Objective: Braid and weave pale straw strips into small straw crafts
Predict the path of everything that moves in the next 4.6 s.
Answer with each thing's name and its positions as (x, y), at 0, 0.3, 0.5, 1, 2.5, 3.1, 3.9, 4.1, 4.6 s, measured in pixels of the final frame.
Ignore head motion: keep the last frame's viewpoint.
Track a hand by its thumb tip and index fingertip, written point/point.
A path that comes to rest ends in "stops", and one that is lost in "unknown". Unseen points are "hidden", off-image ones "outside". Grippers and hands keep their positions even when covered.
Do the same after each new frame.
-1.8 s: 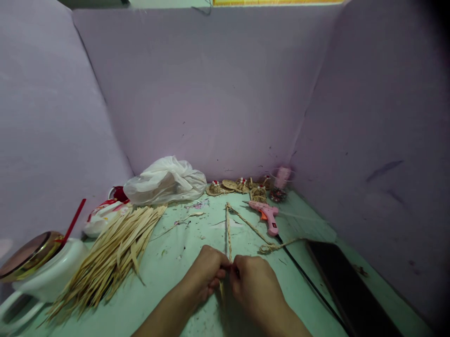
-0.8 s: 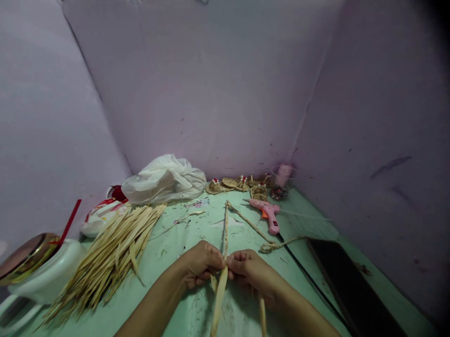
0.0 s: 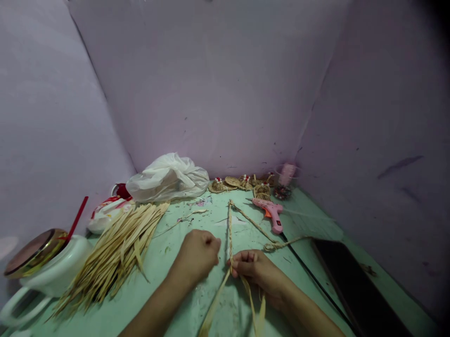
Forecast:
left hand: (227, 253)/(225, 267) (239, 267)/(236, 276) (233, 271)/(231, 275) (232, 271)/(230, 276) unknown
right hand: (230, 266)/(231, 269) (229, 268)/(231, 273) (234, 268)/(232, 275) (228, 286)/(224, 294) (228, 268)/(232, 275) (228, 265)/(235, 273) (236, 273)/(236, 277) (241, 274)/(237, 281) (233, 290)/(227, 289)

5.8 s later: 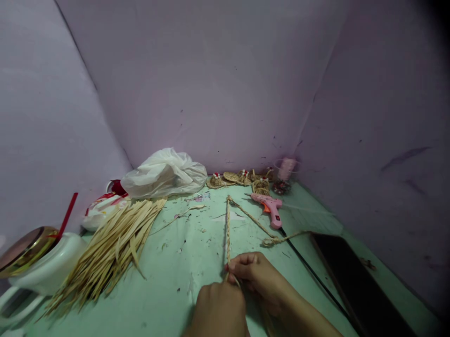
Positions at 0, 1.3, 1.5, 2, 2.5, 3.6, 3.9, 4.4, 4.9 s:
single pale straw strip: hidden hidden hidden hidden hidden (216, 269) (220, 279) (227, 299) (241, 291)
right hand: (228, 266)/(229, 272) (236, 298)/(232, 298) (241, 257)/(244, 275) (228, 271)/(232, 278) (221, 271)/(233, 283) (225, 268)/(230, 277) (225, 268)/(230, 275) (228, 272)/(228, 277) (228, 272)/(229, 274)

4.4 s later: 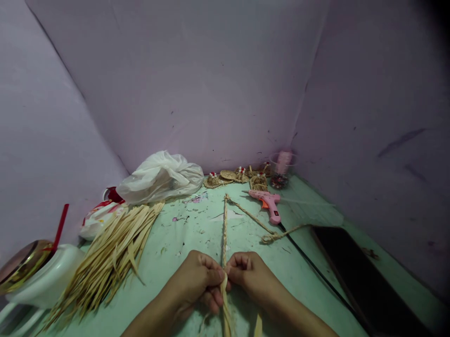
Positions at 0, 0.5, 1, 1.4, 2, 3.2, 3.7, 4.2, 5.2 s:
single pale straw strip: (225, 301) (240, 292) (243, 295) (243, 297) hidden hidden hidden hidden hidden
left hand: (230, 276)/(229, 287) (231, 275)/(224, 272) (227, 281)/(224, 281) (229, 272)/(226, 283) (228, 278)/(228, 281) (228, 279)/(226, 284) (224, 279)/(219, 290) (234, 310)/(236, 310) (224, 286)/(224, 295)
right hand: (226, 273)/(226, 278) (226, 274)/(227, 275) (229, 273)/(229, 276) (223, 276)/(230, 276) (231, 279)/(233, 272) (226, 263)/(228, 277) (224, 271)/(233, 282) (220, 271)/(230, 283) (235, 285)/(233, 296)

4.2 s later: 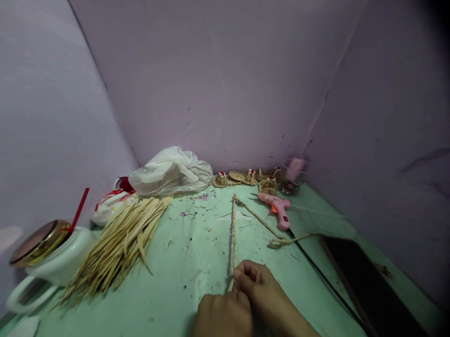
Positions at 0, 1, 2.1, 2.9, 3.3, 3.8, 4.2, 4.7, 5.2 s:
left hand: (242, 308)/(242, 309) (232, 284)/(232, 293) (237, 286)/(231, 297) (244, 275)/(243, 293) (232, 290)/(232, 297) (240, 291)/(237, 297) (240, 290)/(236, 296) (237, 311)/(237, 312) (233, 272)/(234, 291)
right hand: (230, 268)/(239, 281) (243, 284)/(240, 295) (235, 280)/(244, 286) (236, 285)/(241, 287) (250, 291)/(244, 298) (242, 296)/(246, 311) (236, 287)/(242, 294) (236, 287)/(236, 292) (231, 284)/(242, 295)

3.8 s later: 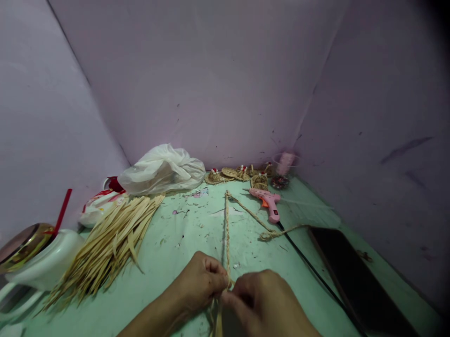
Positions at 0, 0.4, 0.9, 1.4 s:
left hand: (230, 284)/(226, 290) (229, 283)/(225, 289) (227, 303)/(227, 304) (223, 266)/(223, 285)
right hand: (231, 288)/(235, 303) (226, 280)/(232, 287) (226, 281)/(226, 286) (220, 277)/(231, 288)

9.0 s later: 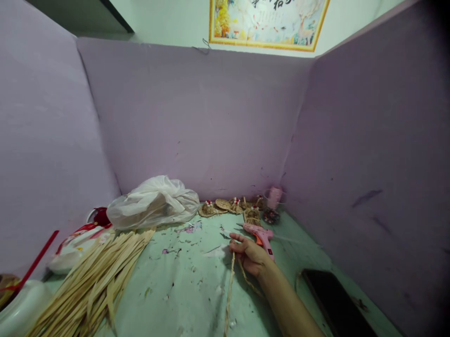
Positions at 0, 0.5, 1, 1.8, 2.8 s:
braided straw cord: (232, 270) (219, 260) (203, 247) (209, 240) (181, 275)
right hand: (230, 246)/(232, 235) (236, 244)/(232, 237) (211, 247)/(212, 253) (209, 245)/(208, 233) (182, 283)/(186, 291)

